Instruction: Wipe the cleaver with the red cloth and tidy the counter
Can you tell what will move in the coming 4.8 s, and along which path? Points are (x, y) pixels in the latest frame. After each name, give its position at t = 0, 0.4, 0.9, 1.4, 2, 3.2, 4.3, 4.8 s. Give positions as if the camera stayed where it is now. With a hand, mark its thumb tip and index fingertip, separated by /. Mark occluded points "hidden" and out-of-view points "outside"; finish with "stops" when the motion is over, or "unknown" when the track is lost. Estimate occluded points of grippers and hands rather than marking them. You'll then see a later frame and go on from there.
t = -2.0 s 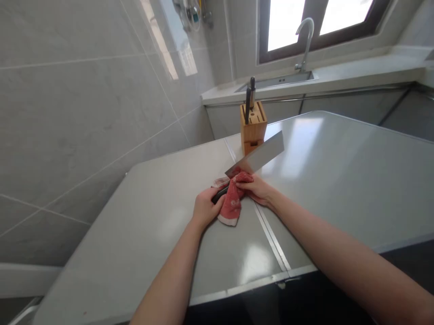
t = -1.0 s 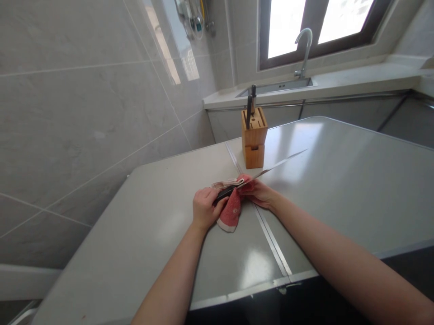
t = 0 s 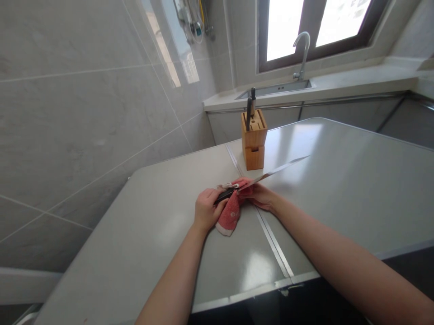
steel cleaver with black handle: (259, 179) (254, 166) (257, 170) (250, 164) (248, 156) (211, 196) (194, 161) (208, 177)
red patterned cloth: (231, 209) (233, 205) (231, 208) (233, 205) (232, 212) (269, 288) (247, 230) (252, 234)
left hand: (227, 200)/(225, 192) (224, 197)/(223, 193) (226, 199)/(225, 195) (224, 198)/(223, 194) (231, 198)/(230, 198) (209, 186)/(205, 181) (195, 174)/(192, 178) (212, 188)/(213, 197)
right hand: (239, 197)/(233, 184) (240, 188)/(242, 183) (237, 193)/(234, 182) (238, 189)/(239, 183) (231, 198)/(226, 183) (245, 237)/(226, 238) (229, 209)/(225, 205) (232, 211)/(229, 210)

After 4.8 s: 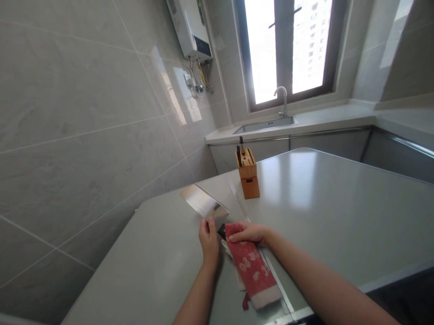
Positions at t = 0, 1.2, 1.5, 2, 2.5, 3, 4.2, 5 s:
steel cleaver with black handle: (209, 208) (216, 205) (215, 207) (204, 205) (197, 205) (201, 203) (212, 202) (195, 92)
left hand: (212, 218)/(213, 228) (217, 218)/(218, 219) (217, 219)/(219, 218) (207, 215)/(208, 216) (200, 215)/(202, 216) (204, 214)/(206, 213) (228, 222)/(228, 221) (180, 127)/(170, 127)
right hand: (230, 241)/(228, 241) (230, 233)/(229, 237) (232, 232)/(230, 234) (235, 234)/(230, 234) (237, 235)/(232, 233) (235, 241)/(230, 241) (230, 237)/(227, 235) (234, 238)/(226, 231)

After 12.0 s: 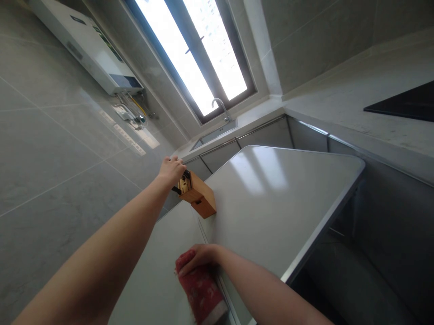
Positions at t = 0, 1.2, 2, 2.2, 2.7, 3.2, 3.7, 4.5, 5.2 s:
red patterned cloth: (200, 289) (197, 277) (190, 268) (201, 271) (208, 264) (207, 265) (201, 270) stops
left hand: (181, 171)/(185, 173) (183, 262)/(191, 256) (162, 263)/(170, 254) (164, 261)/(172, 252) (176, 258)/(183, 257) (178, 258)/(185, 258) (185, 261)/(188, 256) (179, 265)/(180, 257) (187, 264)/(182, 248)
right hand: (181, 278)/(178, 272) (187, 246)/(188, 243) (187, 244)/(187, 239) (193, 243)/(192, 235) (205, 239)/(205, 232) (202, 236)/(200, 241) (189, 242)/(185, 247) (201, 218)/(206, 202) (195, 231)/(191, 226)

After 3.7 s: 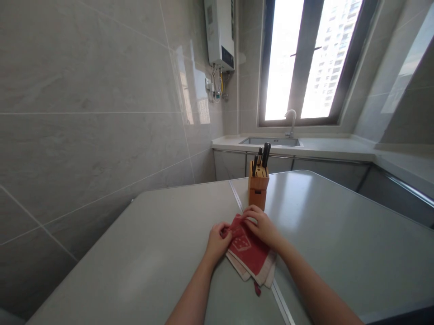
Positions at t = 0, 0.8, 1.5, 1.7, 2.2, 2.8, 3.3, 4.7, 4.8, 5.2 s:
left hand: (231, 231)/(233, 228) (223, 231)/(225, 225) (230, 235)/(228, 219) (228, 231)/(223, 220) (227, 230)/(229, 223) stops
right hand: (248, 219)/(242, 220) (255, 205)/(265, 195) (247, 213)/(244, 206) (245, 214)/(241, 210) (241, 219)/(238, 220) (241, 221)/(240, 221) stops

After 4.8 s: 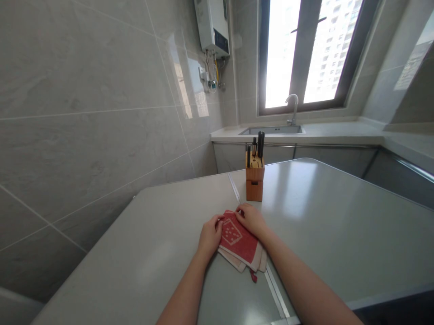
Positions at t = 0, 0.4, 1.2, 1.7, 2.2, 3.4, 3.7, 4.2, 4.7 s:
red patterned cloth: (241, 241) (241, 241) (241, 241) (241, 241) (241, 240) (241, 239) (237, 232) (224, 227) (139, 257)
left hand: (222, 221)/(226, 217) (222, 221)/(226, 218) (222, 221)/(227, 218) (222, 221)/(227, 218) (223, 221)/(225, 215) (222, 220)/(222, 209) (223, 218)/(223, 213) (213, 210)/(213, 211) (124, 239)/(124, 241)
right hand: (238, 213)/(237, 214) (237, 213)/(237, 214) (237, 213)/(237, 214) (235, 214)/(237, 215) (234, 214)/(237, 215) (231, 216)/(236, 216) (232, 209)/(233, 211) (244, 201)/(245, 196) (237, 209)/(237, 203)

